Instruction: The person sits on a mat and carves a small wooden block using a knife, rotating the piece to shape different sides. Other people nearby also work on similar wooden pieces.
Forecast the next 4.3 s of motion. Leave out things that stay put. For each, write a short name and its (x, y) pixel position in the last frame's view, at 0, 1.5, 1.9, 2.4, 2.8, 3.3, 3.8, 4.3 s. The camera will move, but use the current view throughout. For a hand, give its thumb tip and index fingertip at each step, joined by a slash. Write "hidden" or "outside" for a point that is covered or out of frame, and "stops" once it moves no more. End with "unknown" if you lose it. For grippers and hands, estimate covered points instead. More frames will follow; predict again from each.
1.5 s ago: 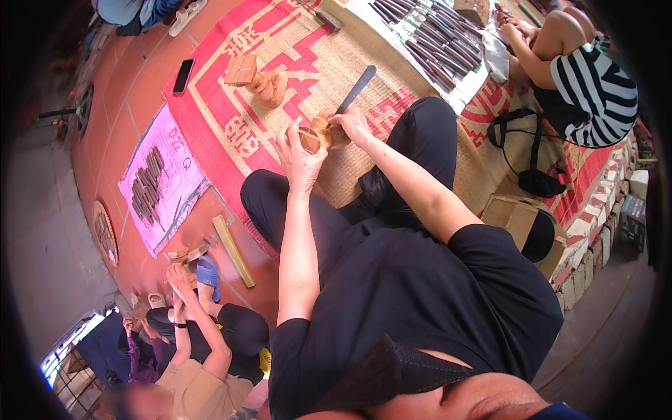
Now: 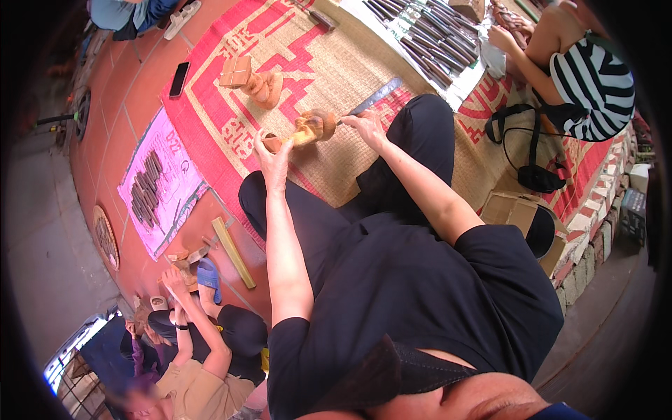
carved wooden figure with square end: (304, 131) (318, 126) (317, 128) (313, 130) stops
long dark carving knife: (368, 103) (362, 93) (351, 101) (337, 101) (334, 100) (352, 97) (344, 94) (334, 96)
left hand: (292, 141)/(260, 130) (315, 126)/(288, 101) (319, 131)/(293, 106) (315, 130)/(290, 107) (319, 130)/(293, 107) (313, 128)/(286, 107) stops
right hand: (343, 119)/(345, 120) (341, 120)/(339, 112) (332, 130)/(329, 122) (326, 130)/(326, 125) stops

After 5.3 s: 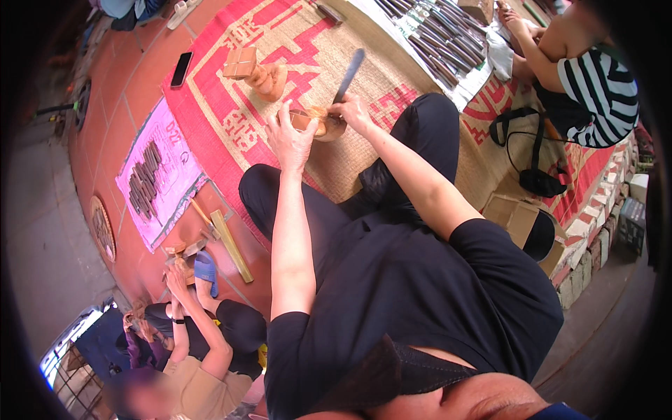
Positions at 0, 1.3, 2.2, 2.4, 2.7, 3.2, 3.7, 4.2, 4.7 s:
long dark carving knife: (346, 80) (335, 81) (344, 82) (349, 79) (350, 80) (386, 60) (375, 67) (377, 68) (403, 52)
left hand: (316, 121)/(288, 101) (314, 121)/(288, 101) (315, 121)/(288, 101) (315, 121)/(289, 101) (318, 121)/(291, 102) (305, 119)/(274, 109) (322, 108)/(290, 98) (323, 107)/(290, 97) (333, 110)/(298, 87)
right hand: (329, 111)/(331, 108) (325, 113)/(327, 110) (328, 109)/(332, 110) (329, 104)/(331, 105) (336, 103)/(337, 103) (361, 83)/(362, 84) (355, 89)/(354, 88) (358, 86)/(358, 86) (376, 70)/(378, 68)

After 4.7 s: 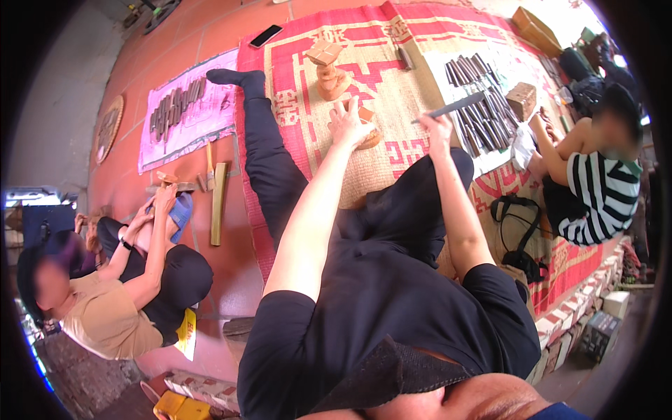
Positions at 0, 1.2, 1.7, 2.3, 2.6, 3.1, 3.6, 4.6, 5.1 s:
carved wooden figure with square end: (364, 126) (348, 132) (350, 137) (338, 132) stops
long dark carving knife: (449, 108) (524, 54) (433, 79) (394, 133) (394, 134) (394, 133) (386, 127) (386, 127) (395, 132)
left hand: (373, 128)/(356, 96) (354, 128)/(333, 95) (352, 137)/(340, 103) (343, 133)/(329, 107) (344, 137)/(327, 112) (349, 135)/(330, 113) (342, 127)/(332, 115) stops
right hand: (423, 112)/(424, 112) (475, 61)/(468, 60) (396, 95)/(396, 94) (367, 143)/(369, 143) (367, 141)/(368, 142) (366, 139)/(366, 139) (358, 136)/(358, 135) (361, 135)/(360, 133) (364, 133)/(364, 133)

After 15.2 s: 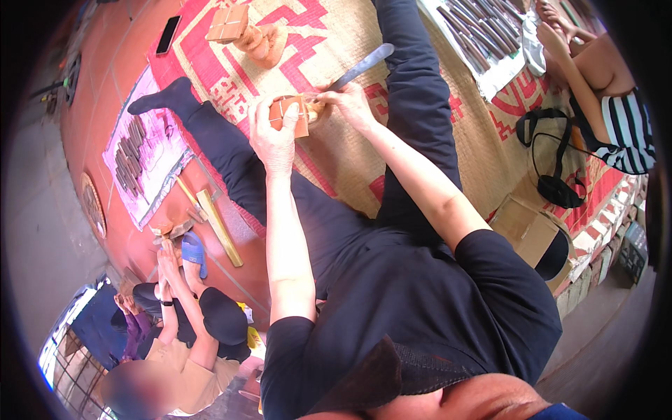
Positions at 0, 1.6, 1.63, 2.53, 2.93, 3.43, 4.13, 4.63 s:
long dark carving knife: (356, 70) (340, 68) (337, 68) (343, 56) (337, 56) (340, 66) (360, 54) (367, 53)
left hand: (296, 103)/(278, 98) (290, 106)/(276, 101) (289, 106)/(275, 102) (296, 103)/(281, 97) (296, 104)/(280, 98) (298, 105)/(281, 97) (309, 96)/(288, 88) (310, 94)/(289, 87)
right hand: (321, 96)/(320, 91) (312, 98)/(309, 91) (309, 100)/(307, 94) (314, 88)/(314, 87) (312, 90)/(315, 90) (319, 93)/(317, 89) (331, 83)/(329, 78) (337, 77)/(335, 73)

